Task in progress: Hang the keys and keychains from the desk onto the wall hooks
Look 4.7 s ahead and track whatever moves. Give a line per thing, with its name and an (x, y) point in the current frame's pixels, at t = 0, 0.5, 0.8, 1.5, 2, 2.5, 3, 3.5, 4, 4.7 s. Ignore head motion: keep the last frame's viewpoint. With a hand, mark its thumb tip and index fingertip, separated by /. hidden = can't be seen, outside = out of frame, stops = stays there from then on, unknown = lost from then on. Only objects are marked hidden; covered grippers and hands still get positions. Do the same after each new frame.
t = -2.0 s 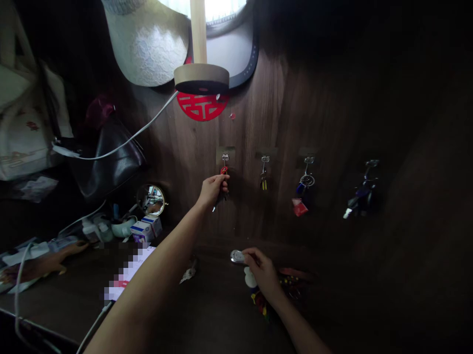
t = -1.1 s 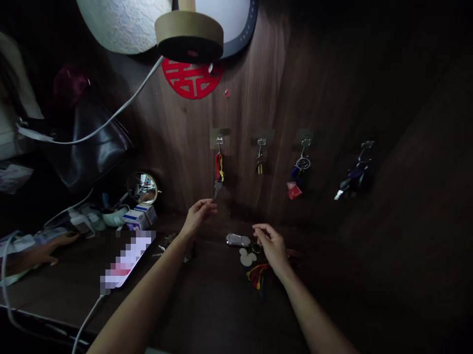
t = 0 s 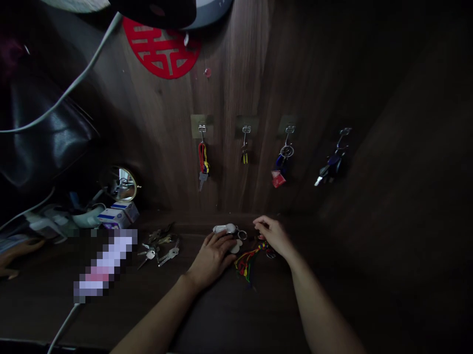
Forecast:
silver car-shaped keychain with mouse charm: (228, 233) (228, 233) (228, 233) (228, 233) (217, 236) (212, 233) (213, 232) (215, 230) (217, 234) (250, 224)
left hand: (235, 257)/(240, 243) (216, 244)/(220, 232) (210, 241)/(213, 230) (216, 243)/(217, 229) (214, 244)/(215, 231) (215, 233)/(219, 228) (215, 227)/(218, 234) (213, 227)/(214, 235) (212, 226)/(217, 235) (221, 235)/(223, 238)
right hand: (256, 224)/(253, 225) (252, 229)/(248, 229) (242, 233)/(237, 231) (233, 233)/(229, 232) (229, 236)/(228, 238) (226, 228)/(226, 230) (226, 225)/(226, 229) (228, 223)/(223, 226) (225, 227)/(225, 233) (262, 208)/(260, 211)

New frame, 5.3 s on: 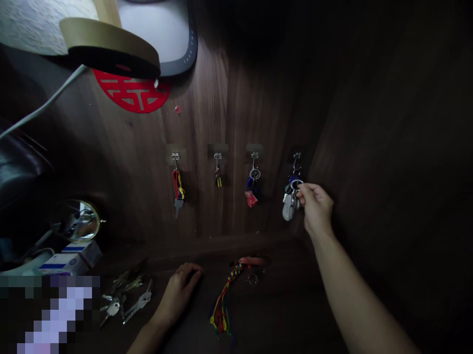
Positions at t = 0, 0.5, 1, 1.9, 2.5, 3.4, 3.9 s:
silver car-shaped keychain with mouse charm: (290, 203) (293, 190) stops
brown leather strap keychain: (253, 261) (253, 261) (253, 261) (253, 261) (246, 261) (216, 267) (210, 279)
left hand: (202, 271)/(204, 275) (201, 271)/(204, 274) (200, 270)/(203, 275) (199, 271)/(202, 275) (200, 271)/(203, 275) (205, 275)/(208, 263) (200, 264)/(202, 279)
right hand: (300, 184)/(300, 188) (300, 169)/(303, 174) unknown

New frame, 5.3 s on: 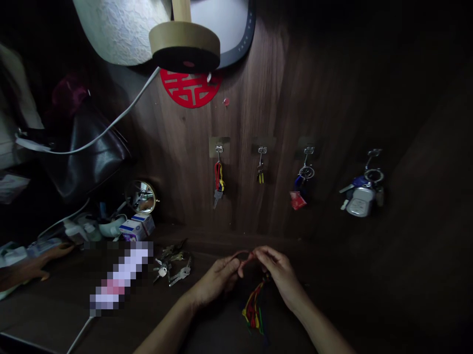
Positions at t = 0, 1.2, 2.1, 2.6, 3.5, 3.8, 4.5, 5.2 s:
brown leather strap keychain: (243, 258) (217, 177) (218, 181) stops
multicolored tassel keychain: (254, 303) (254, 303) (254, 303) (254, 303) (261, 259) (263, 285) (273, 281) (272, 291)
left hand: (239, 259)/(242, 274) (220, 178)/(223, 188) (231, 239)/(232, 242) (271, 309)/(277, 286) (256, 289)/(266, 273) (247, 273)/(249, 253) (237, 255)/(248, 253) (241, 261)/(239, 245)
right hand: (257, 252)/(253, 257) (252, 263)/(252, 270) (261, 249)/(258, 254) (285, 238)/(281, 239) (266, 251)/(260, 242) (264, 259)/(256, 248) (267, 250)/(263, 239) (256, 262)/(252, 248)

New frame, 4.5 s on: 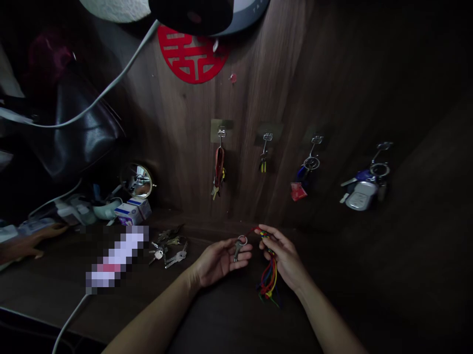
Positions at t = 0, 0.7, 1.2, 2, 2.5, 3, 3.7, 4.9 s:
multicolored tassel keychain: (270, 267) (267, 277) (271, 265) (223, 162) (234, 177) (227, 184) (220, 185) (220, 185)
small bunch of dark keys: (174, 242) (174, 242) (174, 242) (174, 242) (174, 242) (174, 242) (174, 242) (197, 237)
left hand: (234, 241)/(245, 240) (238, 247)/(237, 232) (225, 236)/(230, 233) (216, 248)/(221, 251) (216, 246)/(220, 249) (215, 250)/(220, 252) (208, 278)/(219, 277) (200, 228)/(198, 235)
right hand: (264, 238)/(261, 227) (252, 249)/(249, 236) (259, 235)/(258, 231) (214, 142)/(220, 141) (231, 159)/(237, 159) (226, 212)/(229, 208) (231, 241)/(231, 240) (223, 241)/(221, 243)

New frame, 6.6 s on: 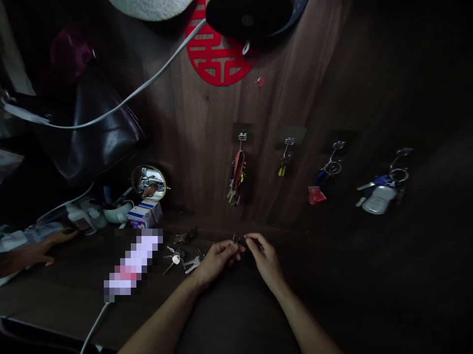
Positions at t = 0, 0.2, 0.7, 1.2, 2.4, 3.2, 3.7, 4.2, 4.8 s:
small bunch of dark keys: (237, 243) (236, 244) (239, 245) (260, 231) (283, 172) (283, 167) stops
small bunch of dark keys: (184, 237) (184, 237) (184, 237) (184, 237) (184, 237) (184, 237) hidden hidden (220, 240)
left hand: (240, 244)/(246, 253) (239, 246)/(241, 259) (238, 244)/(237, 257) (237, 248)/(235, 259) (236, 249)/(236, 258) (236, 252)/(237, 258) (207, 235)/(207, 236) (191, 242)/(195, 235) (220, 236)/(217, 235)
right hand: (248, 239)/(245, 240) (249, 240)/(243, 235) (246, 243)/(241, 246) (265, 230)/(261, 232) (282, 178)/(284, 183) (264, 235)/(265, 241) (260, 237)/(261, 243) (260, 237)/(261, 245) (250, 240)/(247, 242)

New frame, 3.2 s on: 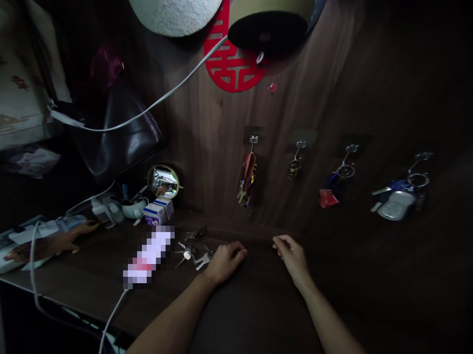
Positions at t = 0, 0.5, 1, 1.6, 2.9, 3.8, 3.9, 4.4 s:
small bunch of dark keys: (194, 235) hidden hidden (231, 239) (239, 247) stops
left hand: (246, 251)/(247, 257) (217, 233)/(217, 234) (202, 239)/(205, 233) (231, 234)/(227, 234) (241, 240)/(236, 240) (244, 262)/(250, 256) (244, 260)/(249, 258) (241, 237)/(239, 242)
right hand: (274, 236)/(275, 242) (270, 238)/(270, 244) (269, 238)/(270, 246) (260, 240)/(257, 242) (247, 249)/(244, 251) (260, 240)/(259, 244) (261, 240)/(259, 242) (252, 242)/(249, 241)

